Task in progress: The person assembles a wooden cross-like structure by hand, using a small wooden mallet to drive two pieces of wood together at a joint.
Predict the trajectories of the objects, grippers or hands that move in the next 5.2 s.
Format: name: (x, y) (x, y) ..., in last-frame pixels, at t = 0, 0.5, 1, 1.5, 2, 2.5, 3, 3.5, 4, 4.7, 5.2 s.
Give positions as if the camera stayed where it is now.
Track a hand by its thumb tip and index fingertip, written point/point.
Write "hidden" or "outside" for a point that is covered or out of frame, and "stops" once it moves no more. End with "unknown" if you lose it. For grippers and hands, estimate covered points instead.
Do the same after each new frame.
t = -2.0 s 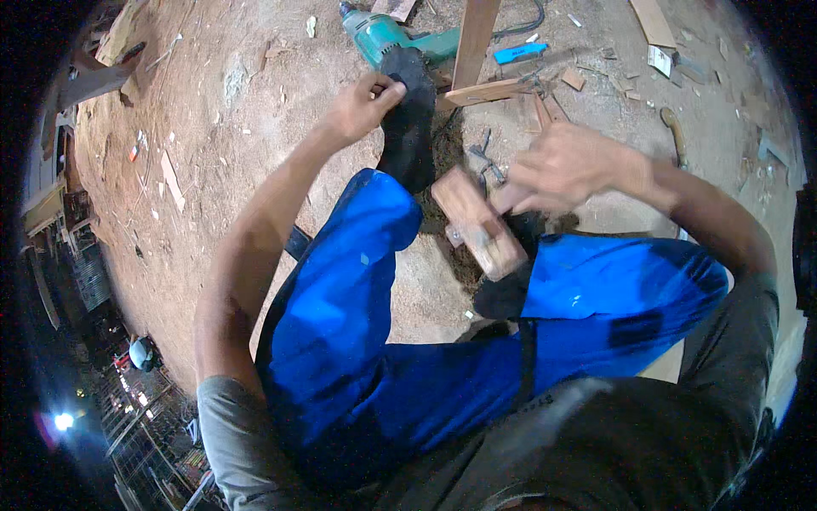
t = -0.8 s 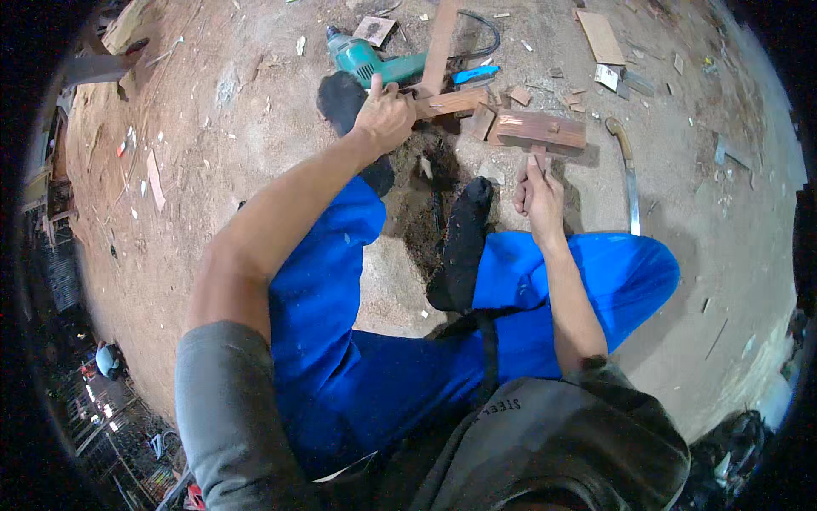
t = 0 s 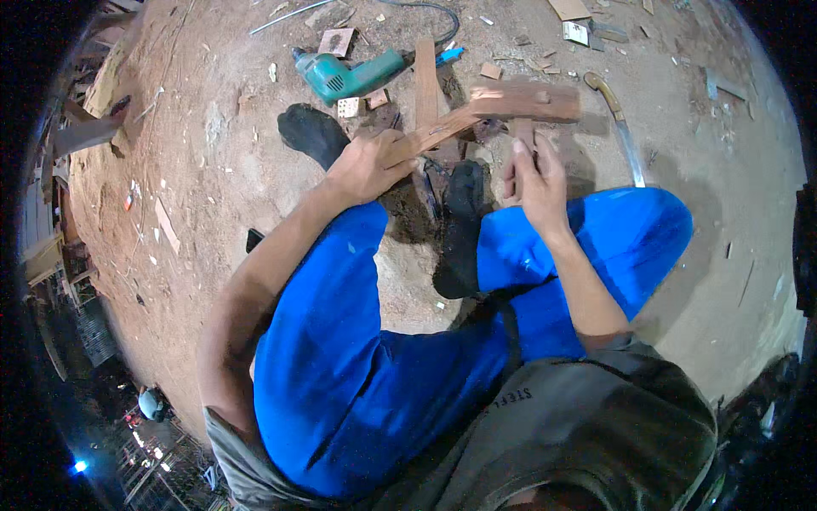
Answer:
wooden mallet: (525, 106) (495, 116) (529, 81) (453, 139) (506, 103) (544, 96) (515, 100) (536, 100) (542, 93) (497, 100) (473, 86)
wooden slat with nail holes: (431, 133) (423, 140) (431, 134) (407, 148) (426, 128) (395, 92) (355, 91) (423, 133) (404, 116) (410, 138) (415, 132)
plain wooden slat: (426, 79) (424, 83) (424, 81) (424, 89) (426, 79) (419, 82) (408, 87) (348, 86) (405, 56) (445, 122) (464, 121)
left hand: (415, 167)/(403, 137) (415, 161)/(393, 152) (412, 163)/(399, 152) (413, 165)/(396, 153) (416, 157)/(398, 143) (392, 130)/(396, 146) (341, 124)/(372, 146) (386, 171)/(377, 143) (368, 124)/(371, 107) (383, 152)/(386, 131) (379, 120)/(392, 111)
right hand: (517, 142)/(511, 149) (517, 138)/(505, 152) (523, 117)/(517, 137) (479, 156)/(482, 181) (517, 132)/(512, 146) (531, 129)/(534, 128) (503, 138)/(504, 142) (525, 131)/(523, 131) (524, 129)/(524, 131) (506, 131)/(509, 127) (483, 121)/(486, 117)

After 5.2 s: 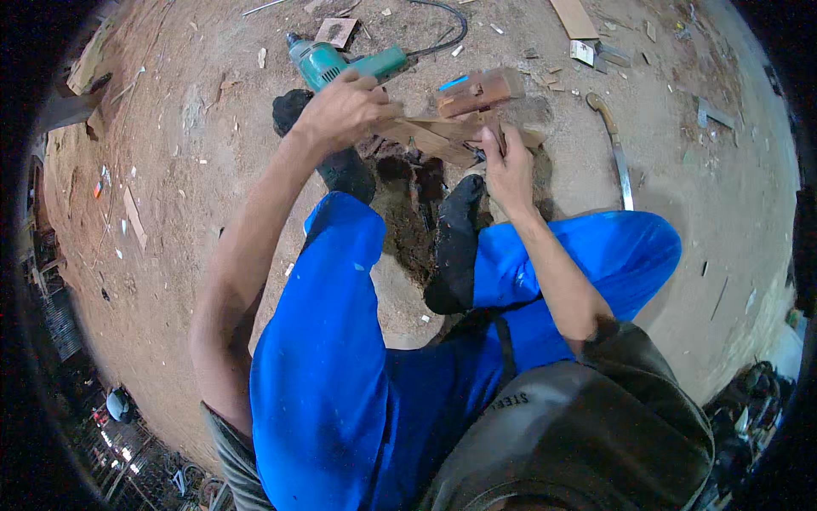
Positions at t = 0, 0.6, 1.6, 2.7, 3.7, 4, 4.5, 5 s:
wooden mallet: (481, 95) (481, 45) (507, 75) (485, 67) (472, 74) (466, 72) (487, 29) (461, 84)
wooden slat with nail holes: (421, 138) (399, 135) (422, 125) (408, 123) (394, 89) (396, 88) (386, 82) (366, 83)
plain wooden slat: (466, 130) (438, 100) (486, 124) (477, 117) (448, 116) (454, 121) (464, 98) (425, 96)
left hand: (378, 121)/(393, 112) (373, 115)/(377, 113) (404, 86)/(408, 85) (375, 68)/(385, 68) (414, 53)/(405, 45) (414, 51)/(397, 46) (399, 46)/(389, 48) (381, 42)/(373, 42)
right hand: (488, 133)/(490, 129) (487, 83)/(490, 77) (518, 109)/(518, 102) (493, 94)/(501, 82) (480, 102)/(490, 94) (477, 100)/(484, 92) (501, 57)/(508, 42) (472, 130)/(488, 111)

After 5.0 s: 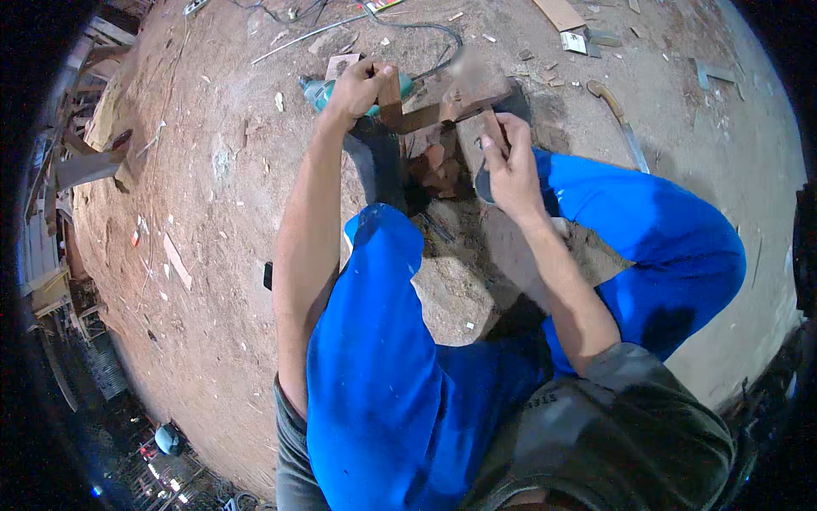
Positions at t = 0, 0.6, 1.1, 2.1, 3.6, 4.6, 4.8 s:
wooden mallet: (475, 97) (546, 96) (511, 139) (450, 112) (468, 108) (446, 126) (453, 116)
wooden slat with nail holes: (391, 107) (405, 114) (405, 118) (377, 126) (374, 134) (371, 140) (367, 140)
left hand: (397, 68)/(390, 69) (399, 68)/(393, 73) (393, 66)/(392, 62) (354, 77)/(359, 76) (355, 94)/(364, 103) (355, 96)/(353, 105) (352, 94)/(347, 103)
right hand: (492, 137)/(504, 118) (488, 125)/(495, 114) (458, 149)/(468, 144) (451, 146)/(462, 148) (471, 123)/(458, 149) (448, 150)/(459, 153) (431, 140)/(442, 115)

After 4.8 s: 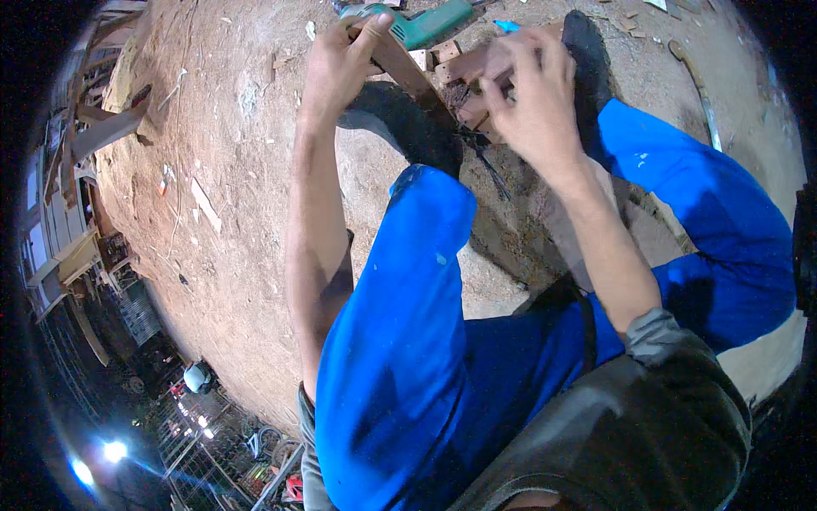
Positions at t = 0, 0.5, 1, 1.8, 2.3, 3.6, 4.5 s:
left hand: (387, 20)/(380, 32) (395, 22)/(391, 39) (397, 24)/(391, 38) (395, 26)/(386, 40) (391, 26)/(380, 42) (381, 36)/(381, 39) (351, 48)/(356, 41)
right hand: (490, 77)/(503, 48) (434, 93)/(430, 80) (428, 101)/(424, 86) (427, 102)/(430, 79) (427, 111)/(439, 88) (432, 123)/(433, 110) outside

